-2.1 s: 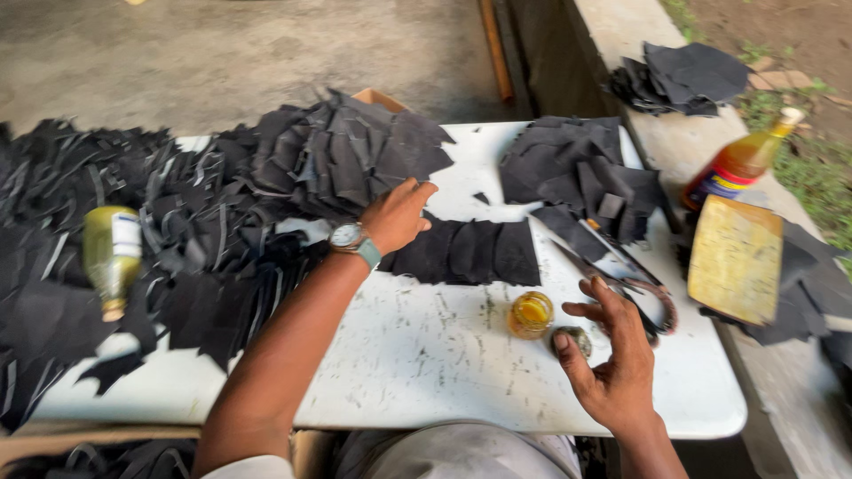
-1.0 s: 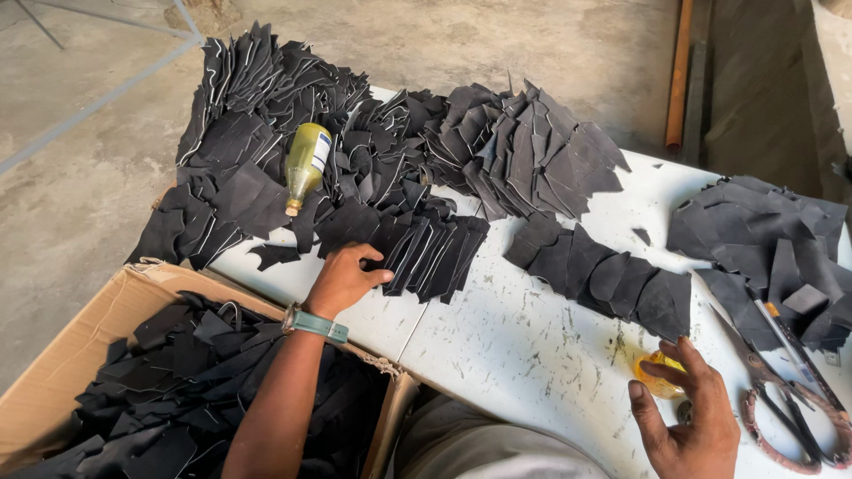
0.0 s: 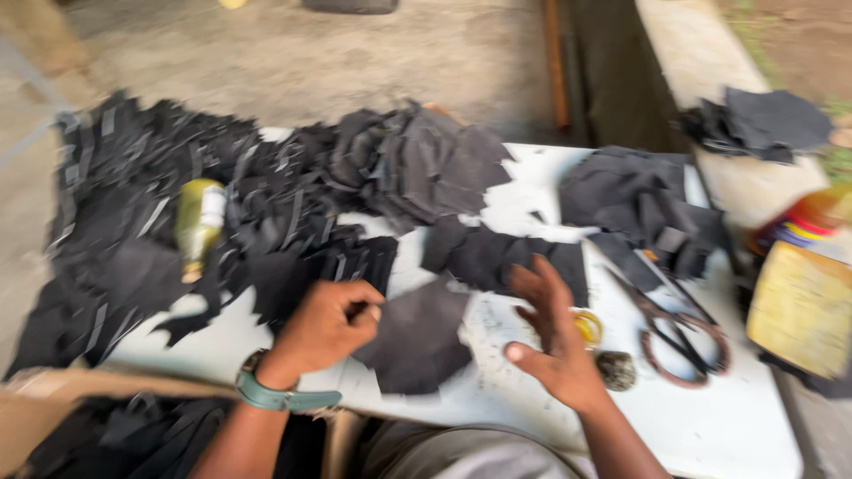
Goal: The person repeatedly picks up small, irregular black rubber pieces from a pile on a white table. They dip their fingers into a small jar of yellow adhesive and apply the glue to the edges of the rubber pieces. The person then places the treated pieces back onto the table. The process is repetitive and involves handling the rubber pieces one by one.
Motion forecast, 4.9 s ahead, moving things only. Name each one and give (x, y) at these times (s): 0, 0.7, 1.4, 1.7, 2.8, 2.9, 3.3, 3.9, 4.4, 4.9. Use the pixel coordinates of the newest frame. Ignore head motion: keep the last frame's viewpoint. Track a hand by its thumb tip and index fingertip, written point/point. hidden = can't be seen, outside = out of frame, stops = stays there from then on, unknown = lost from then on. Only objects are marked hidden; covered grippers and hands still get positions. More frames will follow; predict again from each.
stack of black rubber pieces: (415, 338) (513, 329) (507, 318) (502, 324) (519, 345) (519, 343) (491, 306) (494, 322) (506, 328) (505, 323)
left hand: (376, 315)/(381, 312) (486, 316)/(475, 324) (474, 313)/(454, 320) (474, 317)/(454, 323) (507, 318)/(507, 317) (513, 332)/(511, 326) (477, 313)/(467, 303) (482, 330)/(476, 321) (492, 338)/(484, 332) (490, 331)/(481, 331)
right hand: (506, 347)/(542, 260) (546, 336)/(581, 274) (574, 324)/(610, 280) (562, 336)/(593, 286) (561, 324)/(595, 279) (565, 323)/(595, 280) (576, 354)/(583, 305) (586, 370)/(589, 327) (569, 372)/(580, 306) (560, 347)/(573, 286)

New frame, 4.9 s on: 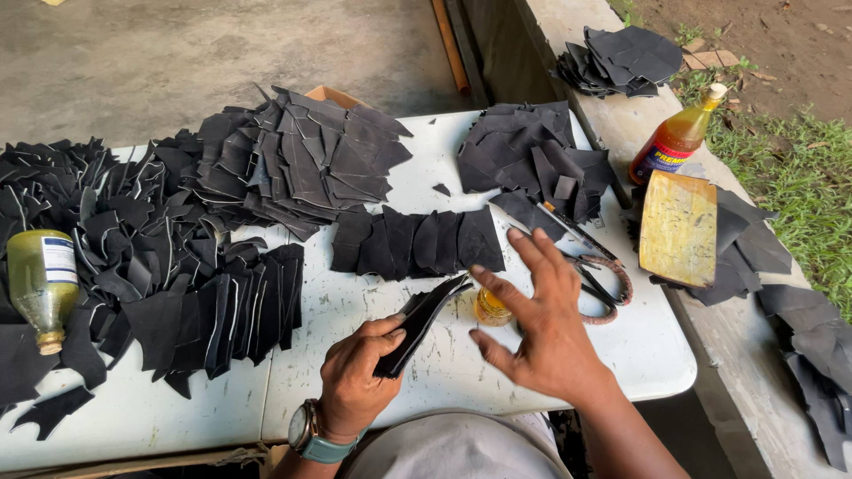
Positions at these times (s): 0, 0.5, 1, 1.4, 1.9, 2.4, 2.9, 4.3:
right hand: (475, 335)/(475, 272) (500, 326)/(501, 290) (511, 311)/(493, 288) (509, 314)/(498, 286) (458, 344)/(449, 282) (478, 336)/(463, 273) (452, 364)/(427, 315) (463, 392)/(441, 335)

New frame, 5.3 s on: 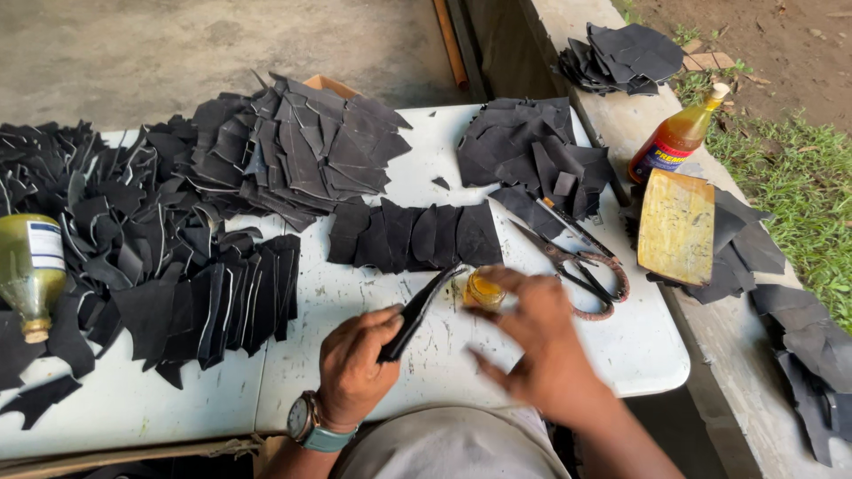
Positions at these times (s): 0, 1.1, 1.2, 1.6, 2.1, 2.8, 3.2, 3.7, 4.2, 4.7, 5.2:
stack of black rubber pieces: (415, 314) (422, 315) (419, 316) (420, 309) (442, 329) (450, 341) (437, 310) (431, 308) (427, 295) (432, 299) (430, 311)
left hand: (401, 320)/(394, 321) (409, 332)/(400, 328) (408, 331)/(399, 327) (404, 326)/(394, 314) (410, 331)/(385, 321) (425, 329)/(425, 327) (408, 337)/(414, 311) (401, 324)/(404, 308) (401, 321)/(397, 310) (409, 325)/(406, 316) (403, 340)/(407, 315)
right hand: (469, 353)/(463, 307) (469, 387)/(455, 307) (452, 411)/(425, 336) (459, 370)/(457, 323) (470, 318)/(514, 250) (477, 323)/(508, 253) (455, 374)/(451, 308) (481, 340)/(491, 297) (477, 327)/(486, 289) (501, 341)/(492, 298) (458, 434)/(420, 352)

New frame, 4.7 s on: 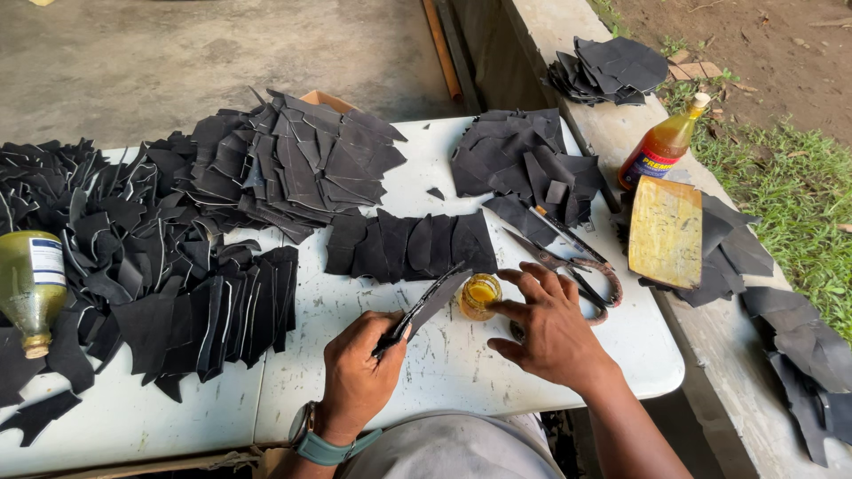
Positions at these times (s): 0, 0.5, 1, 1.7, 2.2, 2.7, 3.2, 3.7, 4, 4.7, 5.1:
stack of black rubber pieces: (426, 306) (425, 318) (428, 316) (420, 325) (418, 324) (431, 337) (424, 335) (420, 320) (420, 324) (424, 323) (434, 333)
left hand: (404, 332)/(401, 324) (398, 347)/(402, 323) (400, 346)/(405, 326) (402, 344)/(398, 333) (401, 343)/(400, 328) (402, 344)/(410, 323) (402, 345)/(410, 325) (392, 340)/(397, 322) (387, 344)/(399, 322) (385, 339)/(392, 322) (402, 335)/(397, 324)
right hand: (495, 347)/(485, 305) (452, 438)/(415, 359) (446, 381)/(418, 339) (471, 336)/(455, 288) (453, 371)/(418, 343) (471, 391)/(452, 339) (449, 381)/(426, 320) (436, 403)/(427, 339) (451, 358)/(445, 302) (485, 321)/(511, 253) (492, 320)/(510, 260)

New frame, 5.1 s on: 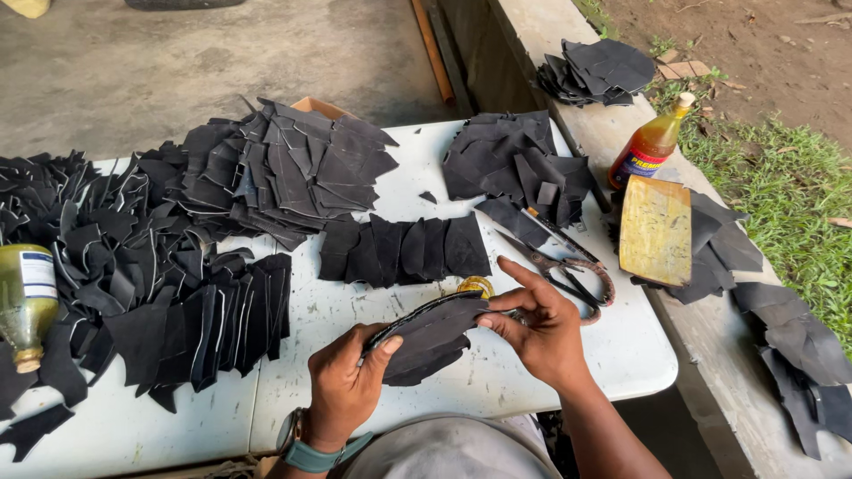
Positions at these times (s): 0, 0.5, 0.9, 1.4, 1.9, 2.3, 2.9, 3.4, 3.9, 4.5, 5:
stack of black rubber pieces: (426, 337) (431, 344) (423, 338) (423, 332) (407, 336) (407, 330) (409, 337) (412, 330) (306, 293) (292, 287) (305, 252)
left hand: (394, 339)/(389, 328) (405, 348)/(401, 338) (387, 358)/(398, 335) (381, 353)/(393, 336) (393, 349)/(389, 338) (388, 347)/(387, 334) (383, 355)/(386, 342) (383, 348)/(382, 336) (274, 300)/(255, 289) (301, 271)/(315, 246) (317, 228)/(323, 216)
right hand: (484, 322)/(501, 262) (489, 323)/(516, 262) (470, 350)/(473, 301) (482, 340)/(485, 288) (424, 401)/(411, 346) (424, 418)/(409, 362) (440, 364)/(432, 314) (482, 329)/(478, 286) (526, 297)/(551, 244) (527, 292)/(563, 238) (503, 310)/(530, 252)

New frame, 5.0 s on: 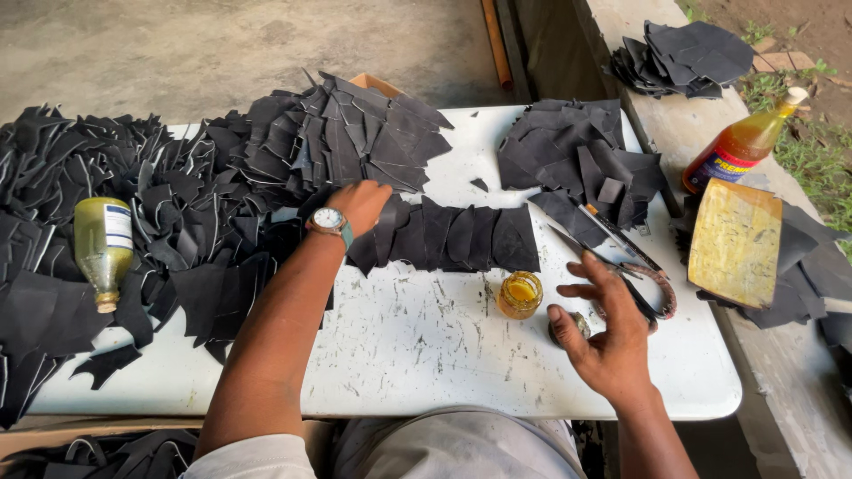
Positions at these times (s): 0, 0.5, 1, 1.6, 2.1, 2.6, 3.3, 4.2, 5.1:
stack of black rubber pieces: (205, 298) (205, 298) (195, 314) (83, 280) (470, 329) (468, 315) (471, 327) (470, 331) (471, 343)
left hand: (373, 210)/(380, 199) (196, 229)/(193, 209) (245, 339)/(224, 316) (71, 321)/(56, 305) (428, 324)/(442, 304) (437, 308)/(440, 282) (447, 323)/(440, 310) (448, 328)/(440, 318) (448, 342)/(456, 319)
right hand: (551, 308)/(586, 251) (525, 330)/(548, 271) (507, 333)/(531, 273) (519, 328)/(542, 270) (487, 334)/(509, 255) (514, 304)/(548, 255) (506, 312)/(527, 261) (506, 310)/(520, 270) (502, 326)/(527, 284)

